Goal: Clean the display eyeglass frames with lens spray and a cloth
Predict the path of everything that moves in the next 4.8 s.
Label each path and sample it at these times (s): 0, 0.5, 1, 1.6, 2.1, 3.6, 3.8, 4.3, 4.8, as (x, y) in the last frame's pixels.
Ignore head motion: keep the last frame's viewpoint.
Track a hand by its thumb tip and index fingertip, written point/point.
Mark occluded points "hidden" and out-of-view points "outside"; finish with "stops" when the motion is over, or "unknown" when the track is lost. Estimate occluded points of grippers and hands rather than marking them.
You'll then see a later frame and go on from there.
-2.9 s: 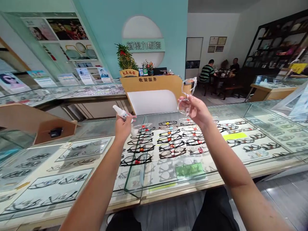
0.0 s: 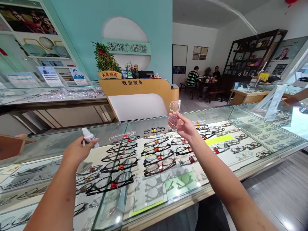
clear-framed eyeglasses: (174, 114) (174, 115) (178, 113) (183, 109) (179, 107) (166, 86) stops
small white spray bottle: (90, 137) (94, 141) (93, 142) stops
beige cleaning cloth: hidden hidden (116, 136) (161, 113) (158, 117) (163, 113) stops
left hand: (102, 138)/(91, 144) (105, 140)/(90, 144) (113, 125)/(108, 108) (164, 101)/(159, 98) (160, 106)/(157, 101) (166, 100)/(166, 102) (165, 99)/(168, 100) (169, 105)/(169, 100) (172, 104)/(168, 98)
right hand: (176, 112)/(174, 114) (175, 112)/(174, 114) (179, 110)/(178, 111) (184, 108)/(183, 109) (182, 105)/(179, 107) (167, 85)/(164, 90) stops

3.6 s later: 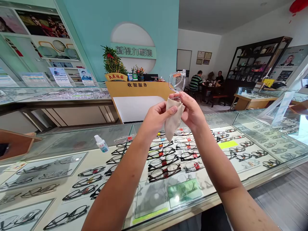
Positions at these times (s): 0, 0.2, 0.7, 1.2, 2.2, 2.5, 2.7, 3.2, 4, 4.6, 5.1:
clear-framed eyeglasses: (177, 92) (179, 92) (177, 93) (177, 93) (174, 94) (176, 94) (178, 93) (175, 95) (168, 102) (163, 109) (165, 107)
beige cleaning cloth: (173, 118) (175, 119) (174, 119) (173, 119) (172, 116) (176, 118) (175, 118) (172, 118) (155, 109) (153, 110) (156, 108)
left hand: (178, 106)/(176, 107) (177, 105)/(178, 106) (181, 111)/(179, 106) (184, 110)/(178, 104) (181, 106)/(176, 104) (179, 103)/(181, 106) (180, 107)/(182, 103) (177, 101)/(175, 103) (145, 89)/(152, 94) (157, 94)/(152, 90) (162, 98)/(159, 95)
right hand: (179, 91)/(175, 95) (178, 91)/(175, 95) (178, 92)/(174, 96) (178, 92)/(174, 96) (177, 95)/(173, 100) (179, 95)/(178, 102) (182, 93)/(178, 99) (178, 96)/(176, 104) (171, 102)/(168, 106) (161, 108)/(161, 112) (165, 106)/(164, 110)

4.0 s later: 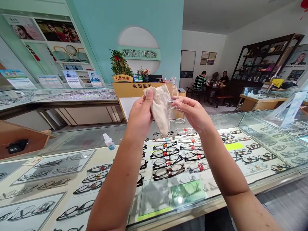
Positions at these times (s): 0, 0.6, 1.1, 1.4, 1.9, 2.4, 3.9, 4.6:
clear-framed eyeglasses: (174, 102) (168, 109) (171, 107) (174, 108) (170, 113) (172, 110) (175, 114) (181, 102)
beige cleaning cloth: (161, 109) (159, 109) (162, 107) (164, 108) (162, 112) (163, 111) (167, 114) (147, 99)
left hand: (152, 89)/(158, 94) (164, 94)/(158, 91) (168, 98)/(165, 95) (171, 102)/(168, 98) (166, 93)/(165, 99) (173, 98)/(167, 99) (167, 94)/(165, 103) (167, 106)/(156, 83)
right hand: (177, 102)/(174, 106) (167, 108)/(167, 112) (171, 106)/(170, 110) (173, 106)/(172, 113) (170, 111)/(169, 116) (172, 109)/(169, 114) (174, 112)/(172, 120) (184, 100)/(183, 108)

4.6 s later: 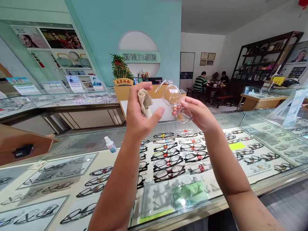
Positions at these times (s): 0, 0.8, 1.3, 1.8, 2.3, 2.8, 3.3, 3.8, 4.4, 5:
clear-framed eyeglasses: (178, 104) (172, 92) (169, 89) (171, 89) (173, 92) (174, 94) (175, 95) (176, 95) (175, 96) (175, 93)
beige cleaning cloth: (145, 103) (136, 101) (131, 101) (135, 103) (142, 105) (142, 105) (144, 106) stops
left hand: (164, 108)/(153, 87) (166, 105)/(141, 81) (163, 102)/(141, 80) (166, 102)/(145, 84) (168, 103)/(149, 90) (171, 102)/(149, 91) (171, 105)/(149, 92) (172, 104)/(150, 92) (173, 105)/(150, 90) (169, 104)/(151, 91)
right hand: (180, 102)/(180, 109) (202, 96)/(202, 81) (190, 104)/(197, 79) (190, 102)/(196, 81) (191, 104)/(193, 88) (187, 104)/(195, 93) (187, 105)/(191, 94) (187, 105)/(191, 93) (185, 106)/(185, 99) (187, 104)/(194, 89)

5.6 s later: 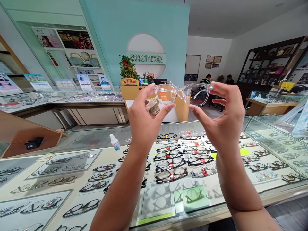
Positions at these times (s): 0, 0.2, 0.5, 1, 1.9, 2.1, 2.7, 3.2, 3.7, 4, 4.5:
clear-framed eyeglasses: (181, 93) (181, 92) (183, 93) (181, 92) (180, 91) (180, 91) (180, 91) (179, 92) (185, 96) (186, 96) (192, 95)
beige cleaning cloth: (153, 107) (152, 107) (153, 109) (151, 106) (148, 104) (148, 104) (148, 106) (147, 108) (150, 106) (152, 108) (169, 134)
left hand: (174, 105)/(158, 85) (174, 104)/(157, 85) (178, 107)/(156, 86) (175, 104)/(156, 85) (174, 102)/(151, 85) (174, 103)/(153, 87) (179, 108)/(149, 82) (175, 110)/(146, 83) (180, 113)/(154, 87) (181, 109)/(156, 91) (172, 98)/(181, 106)
right hand: (194, 105)/(207, 84) (194, 105)/(205, 85) (194, 106)/(200, 90) (192, 105)/(205, 88) (190, 105)/(206, 84) (190, 104)/(207, 84) (193, 103)/(207, 84) (211, 94)/(206, 87) (219, 90)/(213, 95) (222, 89)/(208, 91) (190, 109)/(186, 102)

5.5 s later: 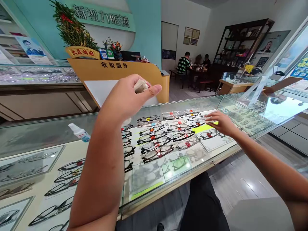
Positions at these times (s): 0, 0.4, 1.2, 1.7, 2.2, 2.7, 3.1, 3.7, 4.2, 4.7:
beige cleaning cloth: (140, 87) (137, 85) (142, 88) (148, 101) (133, 88) (130, 83) (138, 84) (136, 83) (132, 85) (148, 102)
black-framed eyeglasses: (197, 124) (197, 124) (197, 124) (198, 120) (164, 90) (149, 78) (156, 80) (161, 80) (165, 78) (172, 65)
left hand: (165, 92)/(149, 94) (163, 90)/(145, 91) (155, 94)/(148, 97) (157, 107)/(153, 112) (148, 89)/(146, 100) (148, 85)/(146, 84) (154, 85)/(152, 83) (151, 83)/(150, 85) (136, 86)/(142, 87) (152, 103)/(151, 111)
right hand: (206, 123)/(204, 122) (206, 129)/(204, 130) (205, 122)/(204, 123) (202, 120)/(201, 119) (171, 92)/(165, 90) (163, 84)/(152, 85) (160, 80)/(161, 81) (164, 77)/(165, 86) (170, 72)/(165, 71) (167, 71)/(168, 71)

